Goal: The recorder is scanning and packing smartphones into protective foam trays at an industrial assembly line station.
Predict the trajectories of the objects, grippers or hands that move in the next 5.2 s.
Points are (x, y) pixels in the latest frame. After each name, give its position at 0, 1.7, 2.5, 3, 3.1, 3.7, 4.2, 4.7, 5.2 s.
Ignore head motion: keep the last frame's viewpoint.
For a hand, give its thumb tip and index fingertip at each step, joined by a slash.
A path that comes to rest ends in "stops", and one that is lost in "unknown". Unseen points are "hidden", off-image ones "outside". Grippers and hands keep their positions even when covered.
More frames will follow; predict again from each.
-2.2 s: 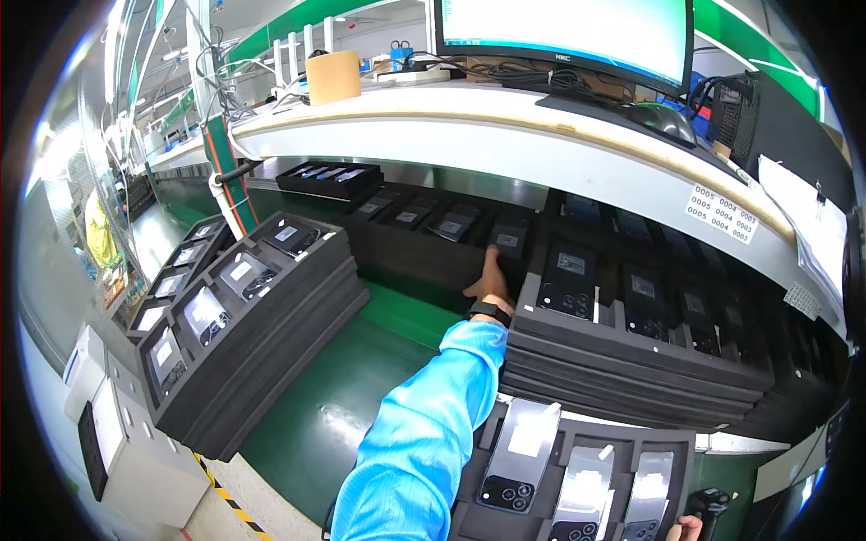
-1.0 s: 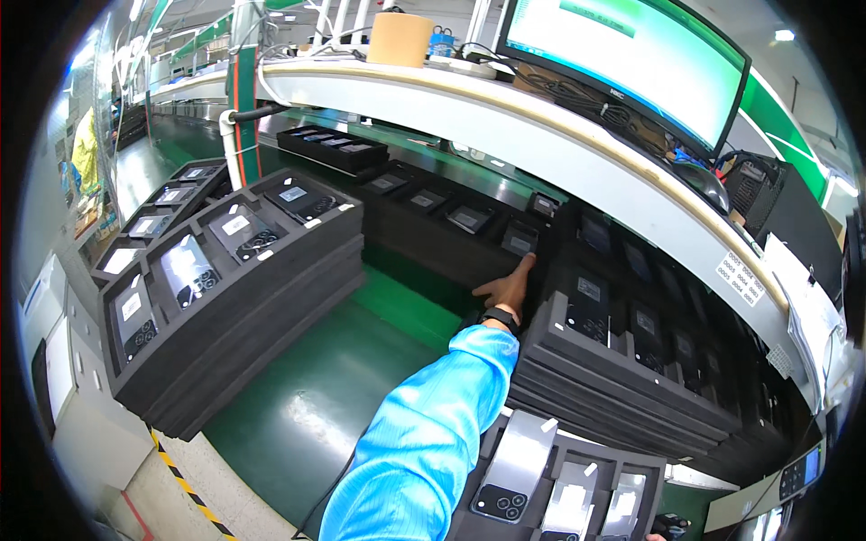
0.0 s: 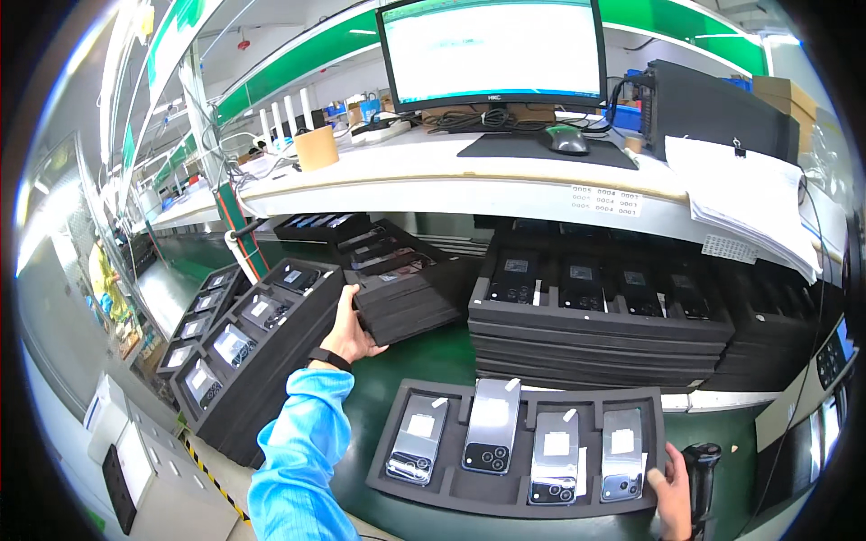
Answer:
stack of black foam trays with phones: (403, 277) (400, 305) (407, 301) (391, 325) (369, 352) (320, 411) stops
black foam tray with four phones: (521, 450) (562, 445) (545, 450) stops
black handheld barcode scanner: (702, 476) (702, 476) (702, 476) (702, 476) (702, 476) (702, 476) (702, 476) (666, 481) (566, 471)
silver-blue smartphone: (491, 426) (491, 426) (491, 426) (491, 426) (491, 426) (491, 426) (491, 426) (512, 442) (524, 440)
left hand: (359, 282)/(383, 306) (335, 340)/(362, 348) (338, 280)/(359, 292) (300, 323)/(324, 336) (275, 355)/(306, 364) (220, 476)/(233, 468) (417, 508)/(412, 504) (525, 386)/(526, 374) (532, 386)/(530, 386)
right hand: (650, 476)/(664, 444) (678, 445)/(677, 432) (466, 319)/(462, 344) (438, 319)/(408, 338) (416, 352)/(393, 369) (331, 499)/(354, 478) (706, 487)/(732, 469) (657, 486)/(651, 467) (549, 479)/(552, 470)

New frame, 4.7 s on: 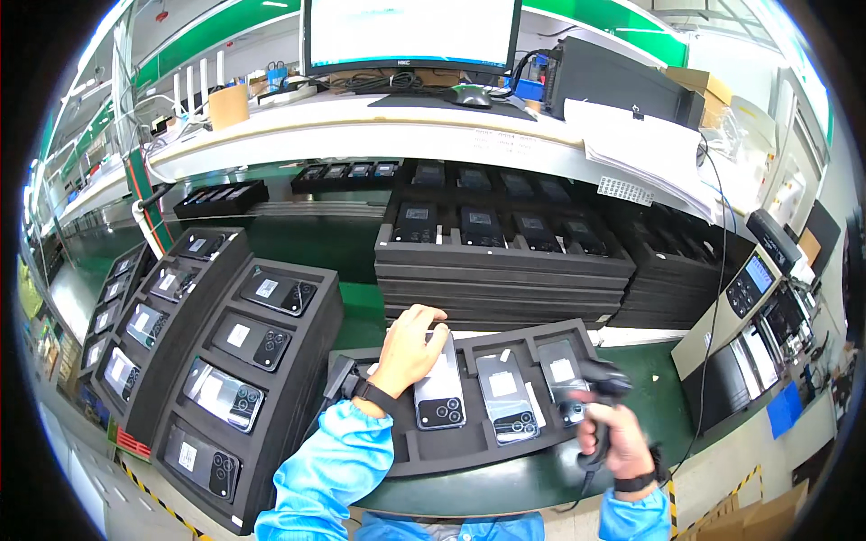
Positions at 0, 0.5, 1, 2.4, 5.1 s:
black handheld barcode scanner: (599, 403) (491, 405) (642, 398) (629, 382) (632, 391)
silver-blue smartphone: (438, 385) (449, 384) (448, 402) (441, 405) (449, 399)
left hand: (442, 327)/(441, 317) (448, 328)/(445, 330) (461, 347)/(451, 345) (463, 354)/(450, 341) (466, 333)/(467, 331)
right hand: (592, 408)/(581, 394) (485, 413)/(485, 406) (630, 406)/(636, 396) (621, 393)/(633, 386) (673, 378)/(671, 374)

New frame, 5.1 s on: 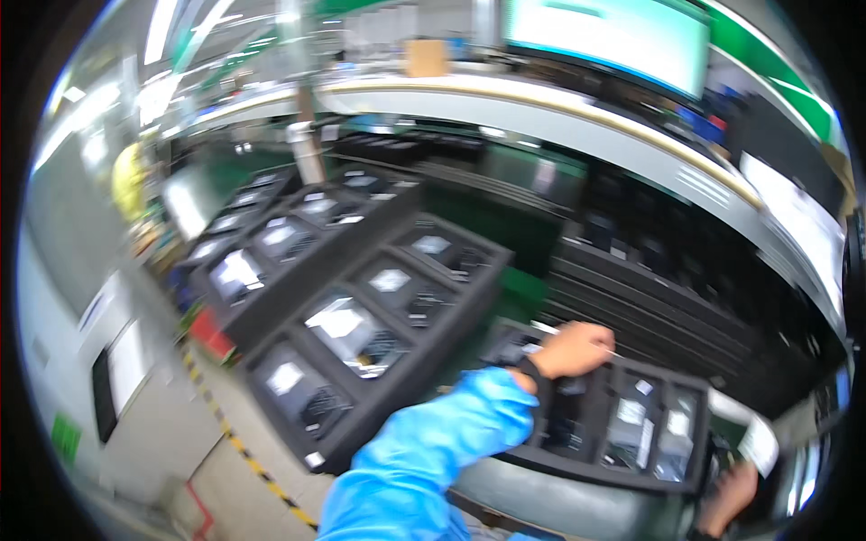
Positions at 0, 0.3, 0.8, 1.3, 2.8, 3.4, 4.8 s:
black handheld barcode scanner: (721, 463) (721, 463) (718, 454) (722, 444) (725, 469) stops
white printed label: (758, 444) (606, 422) (594, 437) stops
left hand: (606, 352)/(605, 351) (586, 347)/(596, 348) (604, 367)/(598, 363) (547, 325)/(542, 322) (544, 334)/(540, 331) (542, 333)/(538, 330) (536, 319)/(537, 321)
right hand: (744, 467)/(744, 462) (608, 436)/(604, 451) (709, 462)/(720, 459) (712, 448)/(708, 437) (715, 475)/(716, 475) stops

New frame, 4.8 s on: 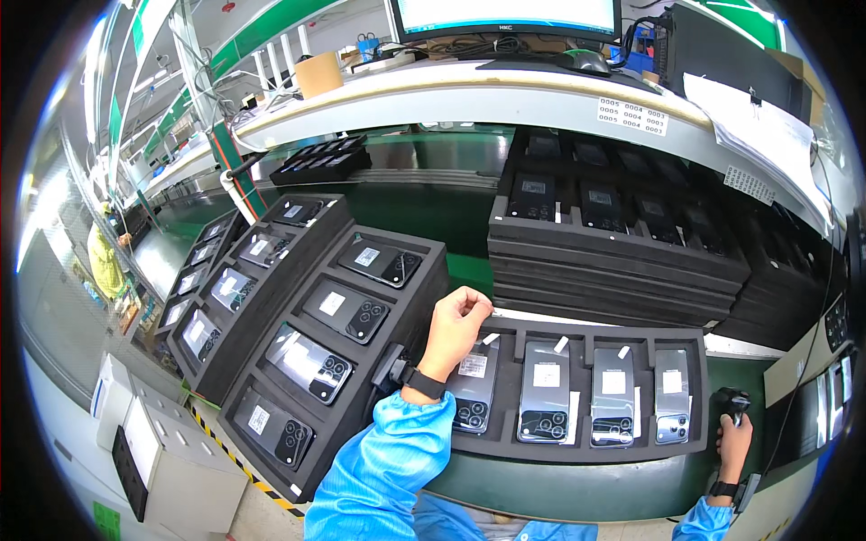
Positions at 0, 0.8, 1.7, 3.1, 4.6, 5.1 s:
black foam tray with four phones: (582, 391) (582, 391) (582, 391) (582, 391) (645, 228) (637, 224)
silver-blue smartphone: (545, 390) (545, 390) (545, 390) (545, 390) (586, 212) (591, 208)
silver-blue smartphone: (472, 385) (472, 390) (480, 387) (466, 388) (538, 201) (541, 196)
white printed label: (572, 415) (572, 415) (572, 415) (572, 415) (617, 232) (622, 228)
white printed label: hidden hidden (786, 393) (492, 406) (534, 216) (540, 213)
left hand: (487, 305)/(488, 306) (498, 330)/(494, 315) (506, 349)/(499, 309) (483, 340)/(485, 306) (498, 249)/(472, 232) (499, 243)/(476, 226)
right hand: (725, 418)/(727, 419) (739, 406)/(759, 396) (783, 401)/(773, 413) (685, 457)/(700, 446) (743, 267)/(743, 262) (702, 288)/(716, 263)

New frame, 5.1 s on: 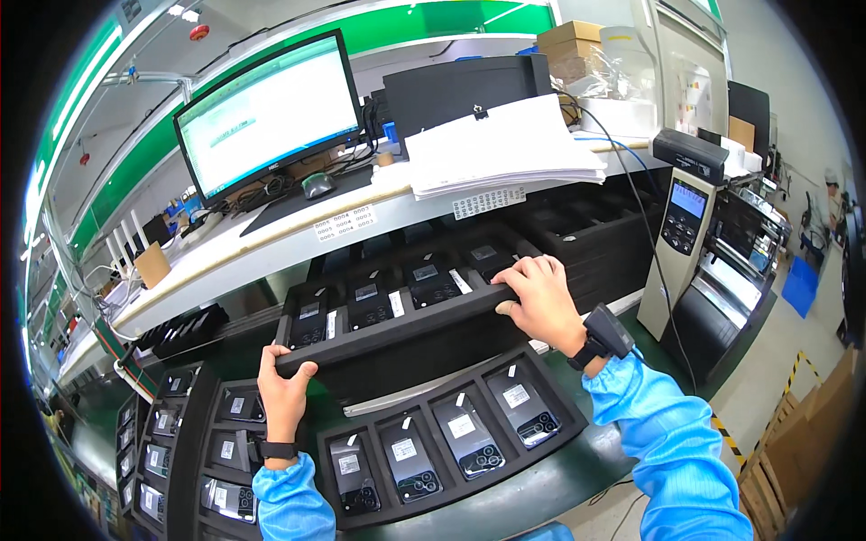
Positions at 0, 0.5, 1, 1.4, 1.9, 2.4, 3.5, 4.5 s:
black foam tray with four phones: (399, 298) (389, 258) (398, 262) (391, 261) hidden hidden hidden hidden
silver-blue smartphone: (522, 404) (522, 404) (522, 404) (522, 404) (522, 404) (522, 404) (536, 407) (540, 403)
left hand: (310, 363)/(287, 357) (308, 283)/(293, 268) (317, 279)/(301, 262) (306, 280)/(294, 267) (315, 288)/(301, 274) (460, 388)/(461, 377) (529, 385)/(527, 358) (531, 367)/(516, 355)
right hand: (500, 307)/(499, 280) (461, 234)/(467, 212) (455, 234)/(471, 214) (459, 228)/(476, 209) (483, 245)/(490, 229) (609, 381)/(628, 357) (607, 391)/(615, 353) (605, 378)/(610, 342)

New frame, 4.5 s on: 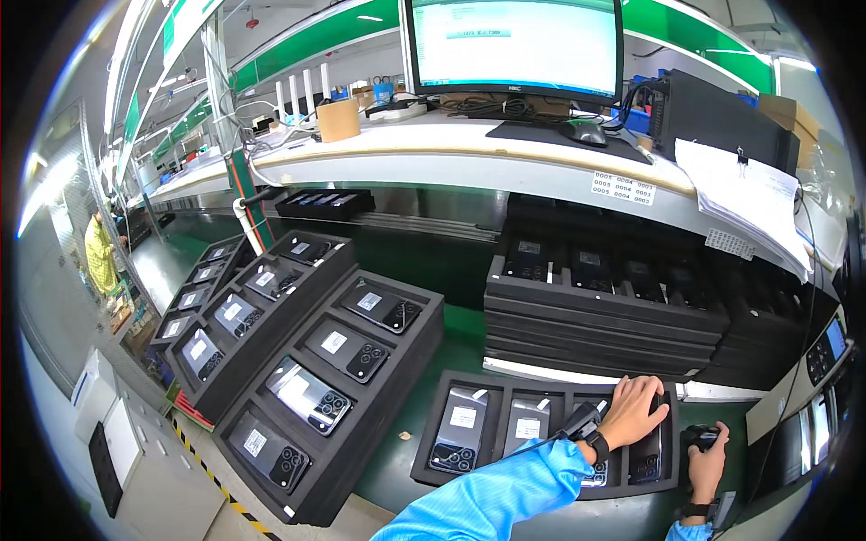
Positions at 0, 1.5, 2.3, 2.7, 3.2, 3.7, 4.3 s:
white printed label: hidden hidden (822, 409) (804, 429) (664, 458) (657, 462) (658, 463)
left hand: (662, 408)/(656, 390) (647, 406)/(645, 392) (642, 403)/(639, 391) (640, 407)/(635, 394) (650, 409)/(646, 394) (655, 418)/(652, 396) (604, 418)/(602, 394)
right hand: (695, 452)/(718, 423) (687, 449)/(712, 424) (805, 411)/(803, 406) (787, 426)/(779, 429) (644, 477)/(653, 468) (660, 475)/(659, 477) (684, 463)/(691, 453)

